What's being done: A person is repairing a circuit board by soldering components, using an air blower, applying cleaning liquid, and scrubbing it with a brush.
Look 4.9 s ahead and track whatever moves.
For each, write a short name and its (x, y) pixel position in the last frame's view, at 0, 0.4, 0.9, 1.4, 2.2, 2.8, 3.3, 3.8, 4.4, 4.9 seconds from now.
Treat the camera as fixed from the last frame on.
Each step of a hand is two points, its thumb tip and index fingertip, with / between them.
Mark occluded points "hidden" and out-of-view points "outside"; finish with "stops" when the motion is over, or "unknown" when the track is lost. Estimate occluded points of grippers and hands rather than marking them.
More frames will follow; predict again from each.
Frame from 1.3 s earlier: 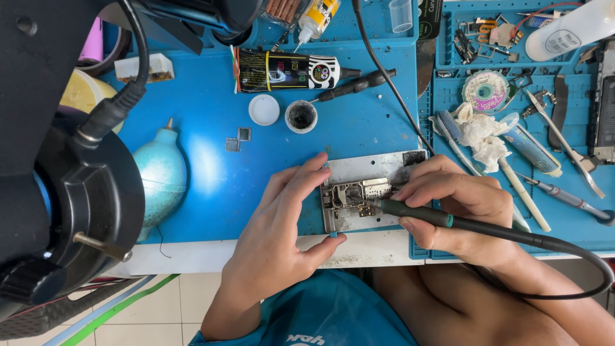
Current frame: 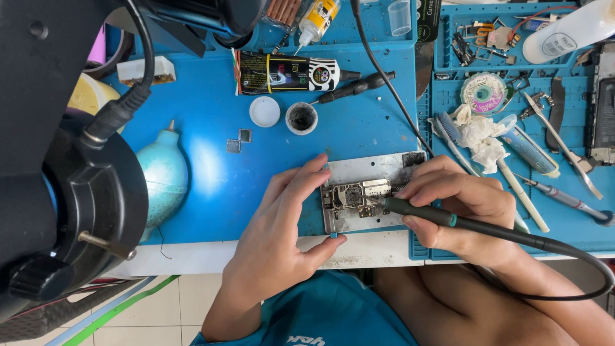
soldering iron with green grip: (452, 220) (452, 222) (454, 222) (504, 207) (500, 188) (499, 237) (575, 184) (568, 188) outside (597, 221)
metal holder with clamped circuit board: (372, 193) (372, 193) (372, 193) (373, 192) (347, 198) stops
left hand: (345, 242)/(329, 174) (345, 243)/(330, 173) (345, 242)/(330, 173) (339, 232)/(333, 176) (309, 241)/(295, 214) (263, 271)/(252, 269) (248, 300)/(253, 303) unknown
right hand: (408, 219)/(415, 202) (407, 221)/(414, 204) (409, 223)/(417, 206) (483, 207)/(485, 193) (479, 185)/(477, 168) (486, 255)/(472, 244) (562, 190)/(560, 180) (533, 179)/(550, 162) outside (551, 218)/(591, 201)

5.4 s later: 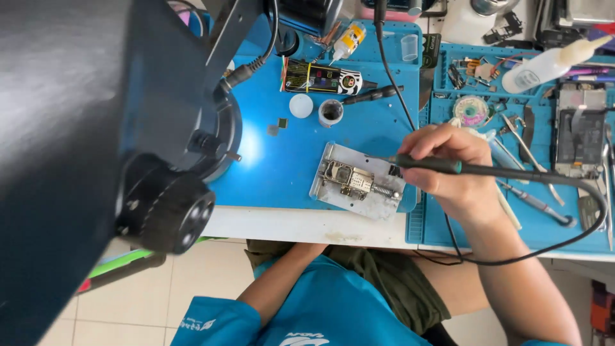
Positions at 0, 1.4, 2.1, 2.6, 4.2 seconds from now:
soldering iron with green grip: (455, 167) (405, 194) (404, 191) (404, 190) (572, 87)
left hand: (362, 225)/(365, 217) (321, 216)/(329, 136) (321, 214)/(329, 138) (321, 213)/(330, 138) (326, 212)/(323, 153)
right hand: (406, 174)/(417, 159) (366, 190)/(377, 183) (364, 188)/(377, 180) (366, 188)/(378, 181) (532, 79)/(540, 62)

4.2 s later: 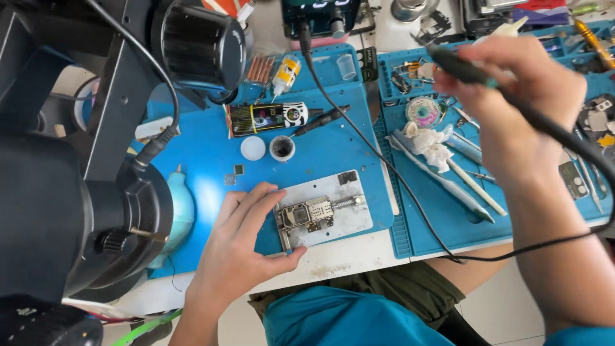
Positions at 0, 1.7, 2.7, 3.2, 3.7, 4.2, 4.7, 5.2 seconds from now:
soldering iron with green grip: (490, 83) hidden outside stops
metal holder with clamped circuit board: (322, 210) (313, 213) (307, 209) (316, 209) (327, 205) stops
translucent squeeze bottle with nozzle: (500, 37) (500, 37) (500, 37) (463, 62) (447, 149) (383, 159) (384, 156) (383, 153)
left hand: (302, 249)/(282, 191) (297, 251)/(275, 183) (295, 254)/(273, 182) (302, 255)/(278, 188) stops
right hand: (457, 78)/(459, 61) (443, 19)/(407, 4) (510, 149)/(513, 143) (452, 86)/(489, 58) (439, 171)/(448, 129) (380, 160)/(373, 155) (384, 150)/(373, 152) (382, 147)/(374, 150)

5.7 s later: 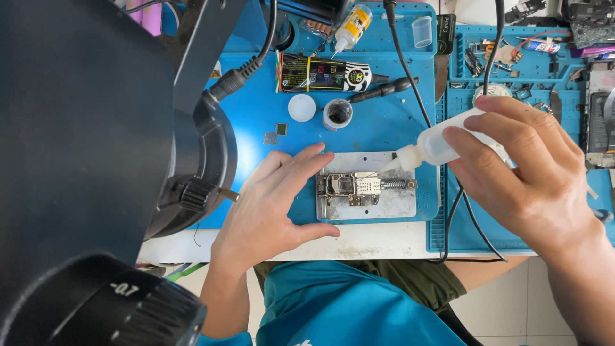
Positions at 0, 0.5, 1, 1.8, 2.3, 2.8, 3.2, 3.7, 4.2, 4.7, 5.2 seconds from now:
metal holder with clamped circuit board: (366, 185) (367, 185) (365, 185) (344, 185) (317, 182) (343, 184) (361, 187) (366, 186) (366, 187) (356, 156) (356, 158)
translucent squeeze bottle with nozzle: (452, 139) (450, 138) (517, 136) (570, 40) (555, 50) stops
green and white toothbrush: (497, 179) (497, 179) (497, 179) (497, 179) (497, 179) (500, 176) (459, 187) (409, 200) (413, 219) (415, 202) (407, 202)
left hand: (338, 239)/(331, 157) (340, 238)/(331, 156) (339, 237)/(334, 153) (328, 235)/(321, 148) (279, 148)/(273, 136) (330, 231)/(323, 146) (333, 240)/(326, 157) (335, 237)/(325, 153) (334, 234)/(327, 154) (318, 204)/(313, 157) (316, 200)/(307, 155)
right hand: (460, 133)/(454, 134) (453, 133)/(448, 135) (518, 130)/(543, 118) (544, 57)/(586, 34) outside (520, 203)/(521, 189) unknown

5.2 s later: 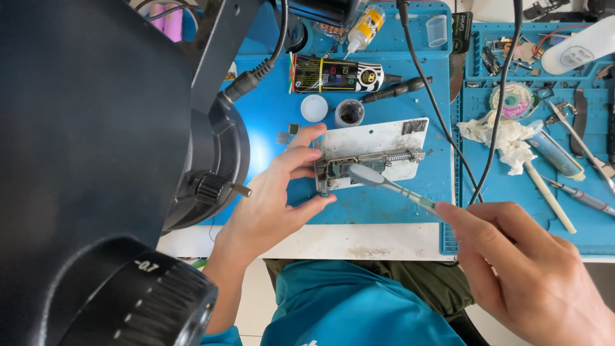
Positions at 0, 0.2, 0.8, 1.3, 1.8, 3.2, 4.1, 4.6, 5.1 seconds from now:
metal holder with clamped circuit board: (371, 157) (370, 156) (369, 154) (366, 153) (368, 158) (363, 162) (364, 160) (363, 159) (365, 178)
green and white toothbrush: (423, 201) (415, 210) (412, 207) (416, 203) (415, 220) (452, 211) (414, 200) (420, 207) (453, 203)
left hand: (330, 198)/(322, 153) (330, 198)/(322, 155) (330, 200)/(319, 159) (331, 203)/(317, 166) (330, 203)/(311, 189) (337, 217)/(310, 201) (339, 209)/(308, 200) (339, 210)/(309, 195) (343, 227)/(316, 175)
right hand: (462, 241)/(439, 208) (455, 245)/(432, 213) (449, 235)/(426, 217) (451, 233)/(432, 217) (458, 257)/(433, 228) (485, 253)/(468, 221) (456, 222)/(430, 201) (464, 229)/(438, 208) (494, 226)/(471, 206)

